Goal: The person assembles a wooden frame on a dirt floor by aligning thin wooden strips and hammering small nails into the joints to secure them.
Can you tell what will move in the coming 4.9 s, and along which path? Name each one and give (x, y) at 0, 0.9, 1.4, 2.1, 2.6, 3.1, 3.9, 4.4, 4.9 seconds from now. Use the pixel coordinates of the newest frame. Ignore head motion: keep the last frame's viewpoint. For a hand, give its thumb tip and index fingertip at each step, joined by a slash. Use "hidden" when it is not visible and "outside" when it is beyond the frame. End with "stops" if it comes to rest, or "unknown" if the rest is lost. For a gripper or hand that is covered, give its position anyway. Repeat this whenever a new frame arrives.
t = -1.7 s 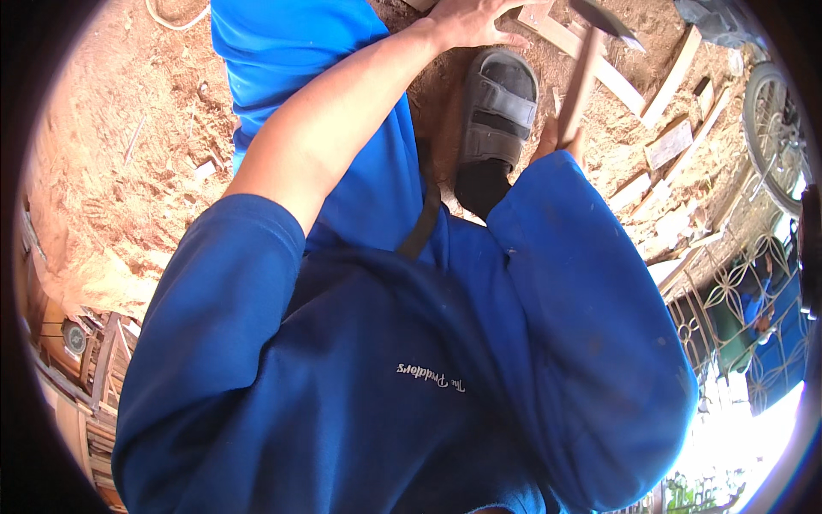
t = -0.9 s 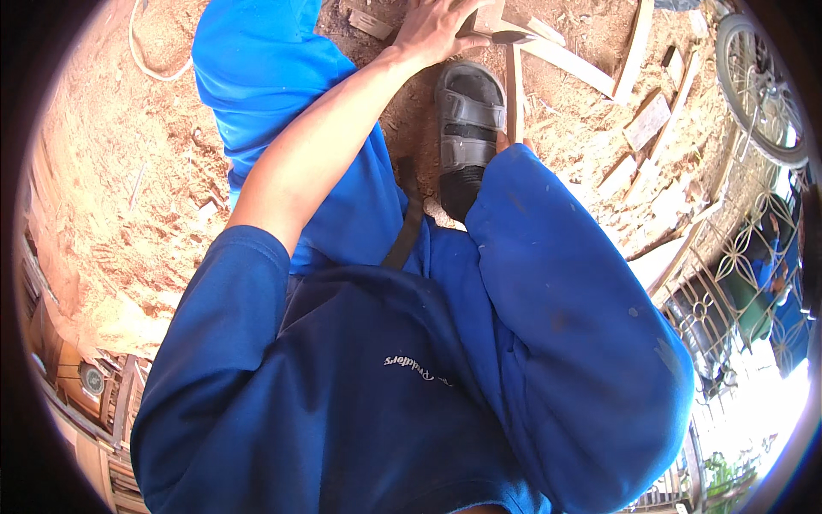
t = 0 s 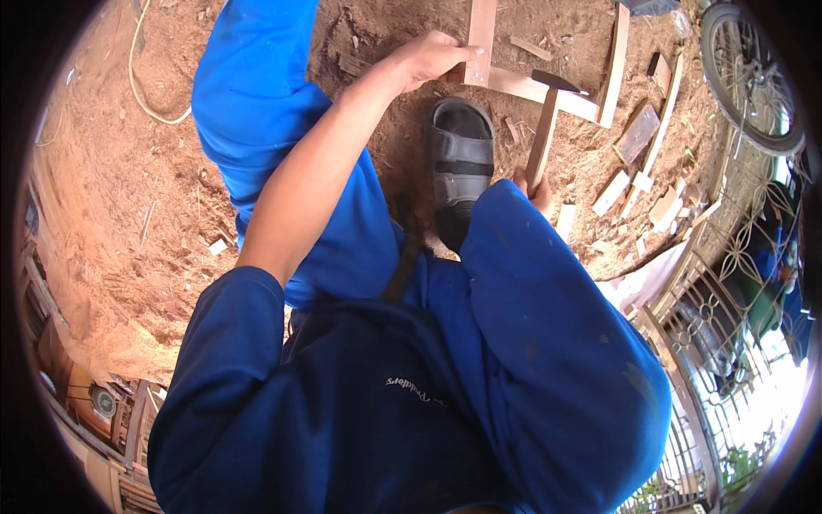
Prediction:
hammer with wooden handle: (546, 125) (551, 122) (550, 131) (553, 130) (630, 209) (667, 189) (629, 180) (650, 189) (605, 162)
U-shaped wooden frame: (527, 87) (529, 78) (556, 6) hidden hidden hidden hidden outside outside
left hand: (485, 54)/(481, 62) (495, 55)/(495, 50) outside unknown
right hand: (522, 170)/(520, 181) (525, 168)/(522, 177) (523, 171)/(521, 180) (529, 170)/(524, 176) (597, 209)/(588, 215) (648, 235)/(624, 220) (621, 196)/(600, 193) (607, 180)/(605, 187) (566, 173)/(564, 182)

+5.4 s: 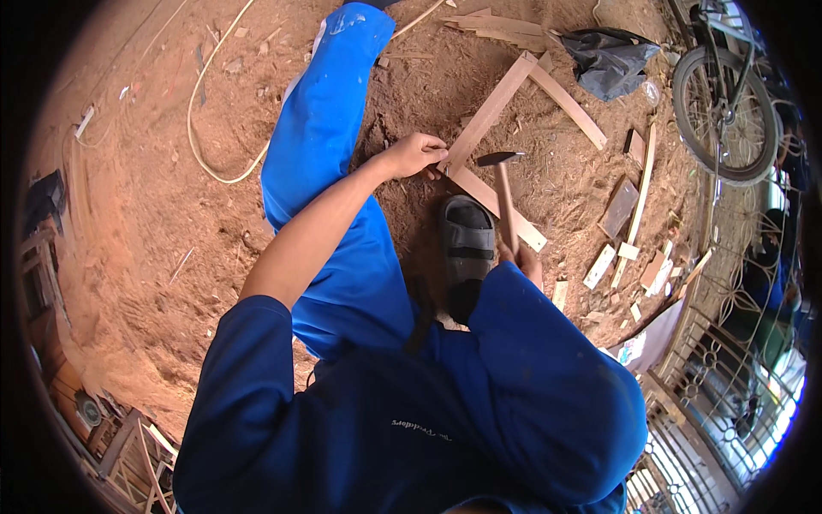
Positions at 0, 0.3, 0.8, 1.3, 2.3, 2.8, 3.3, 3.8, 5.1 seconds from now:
hammer with wooden handle: (505, 197) (492, 191) (553, 147) (545, 118) (504, 167) (482, 201) (455, 208) (460, 218) (531, 212)
U-shaped wooden frame: (488, 113) (486, 99) (467, 102) (467, 102) (441, 103) (438, 108) (440, 111) (438, 109) (470, 50)
left hand: (450, 151)/(453, 153) (445, 132)/(443, 125) (422, 102)/(422, 99) (436, 116)/(434, 115) (438, 128)/(432, 119) (441, 129)/(425, 123) (441, 125)/(426, 120) (443, 114)/(432, 111) (418, 78)/(445, 63)
right hand: (510, 245)/(508, 253) (498, 238)/(502, 246) (529, 202)/(520, 209) (542, 186)/(537, 204) (498, 222)/(506, 215) (485, 237)/(495, 231) (484, 245)/(494, 237) (490, 239)/(498, 227) (503, 243)/(509, 248)

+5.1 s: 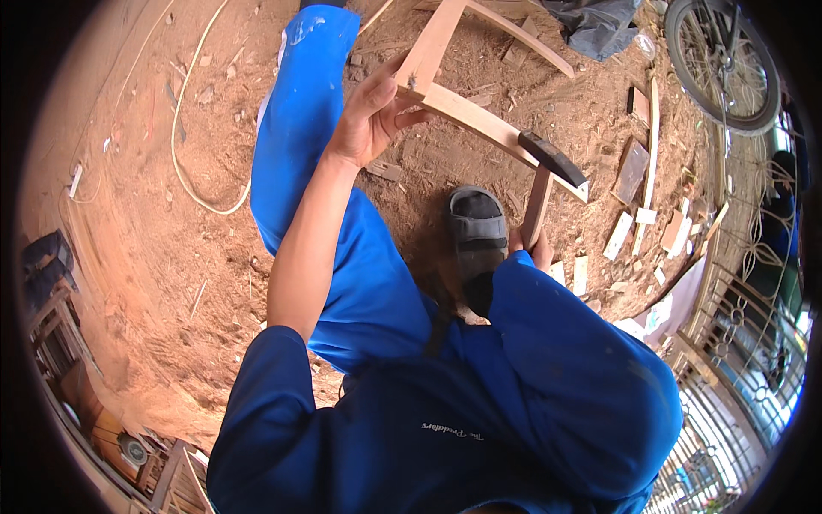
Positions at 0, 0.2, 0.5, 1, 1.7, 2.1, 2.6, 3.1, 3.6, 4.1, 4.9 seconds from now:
hammer with wooden handle: (539, 193) (531, 196) (510, 195) (498, 194) (526, 170) (524, 171) (525, 183) (549, 184) (623, 200) (526, 222) (515, 215)
U-shaped wooden frame: (433, 41) (433, 36) (426, 33) (362, 6) (336, 39) (323, 88) (397, 129) (426, 144) (437, 136) (451, 131) (441, 121)
left hand: (390, 77)/(419, 52) (393, 77)/(410, 47) (395, 76)/(391, 48) (303, 60)/(310, 35) (312, 71)/(287, 44) (261, 47)/(261, 39) (315, 64)/(348, 62) (377, 79)/(377, 78) (403, 95)/(396, 87) (443, 122)/(433, 121) (471, 151)/(457, 152)
right hand: (515, 230)/(522, 233) (509, 231)/(517, 233) (501, 232)/(510, 228) (498, 233)/(506, 227) (510, 217)/(509, 220) (508, 217)/(508, 221) (510, 216)/(510, 221) (534, 224)/(531, 230) (586, 223)/(586, 221) (537, 271)/(539, 274) (524, 258)/(531, 263)

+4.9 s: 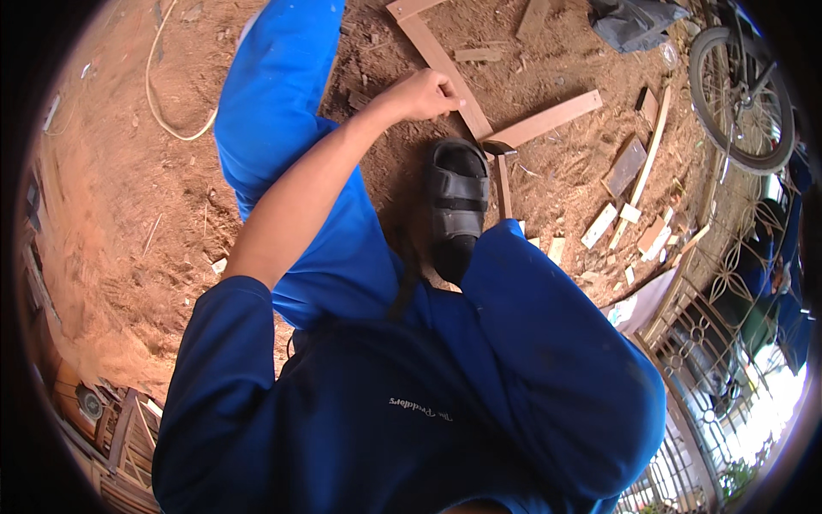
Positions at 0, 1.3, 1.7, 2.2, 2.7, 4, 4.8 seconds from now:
hammer with wooden handle: (502, 180) (461, 30) (428, 18) (433, 27) (436, 29) (451, 73) (448, 80)
U-shaped wooden frame: (443, 67) (431, 46) stops
left hand: (470, 104)/(453, 102) outside outside outside outside (155, 6)/outside outside
right hand: (504, 227)/(510, 233) (458, 69)/(471, 88) (447, 72)/(464, 84) (445, 74)/(464, 87) (443, 74)/(462, 88) (470, 131)/(483, 124) (452, 132)/(474, 122)

